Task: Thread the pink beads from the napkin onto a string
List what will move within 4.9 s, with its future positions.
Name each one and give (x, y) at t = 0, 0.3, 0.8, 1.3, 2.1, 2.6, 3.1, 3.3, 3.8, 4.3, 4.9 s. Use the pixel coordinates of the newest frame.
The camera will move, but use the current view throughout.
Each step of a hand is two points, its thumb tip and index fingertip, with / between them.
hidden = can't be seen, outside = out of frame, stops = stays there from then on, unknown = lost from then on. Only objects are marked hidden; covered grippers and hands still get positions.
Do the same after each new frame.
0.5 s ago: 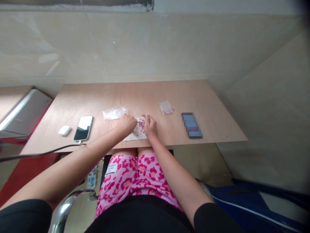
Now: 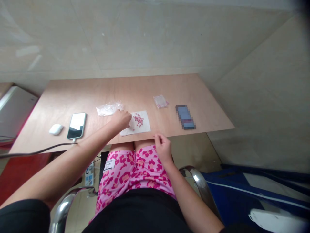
small clear plastic bag: (131, 125) (130, 122) (128, 121) (122, 112) (101, 101) hidden hidden hidden hidden hidden hidden
small clear plastic bag: (160, 101) (160, 101) (160, 101) (160, 101) (160, 101) (159, 100) (158, 100) (144, 111) (132, 139) (122, 131) hidden
left hand: (129, 126)/(128, 120) (125, 123)/(127, 119) (126, 117)/(126, 118) (125, 117)/(126, 110) (106, 103)/(103, 94) (116, 112)/(112, 103) (115, 112)/(110, 102) (127, 117)/(128, 114) (129, 142)/(129, 141) (123, 138)/(124, 141) (134, 150)/(130, 154)

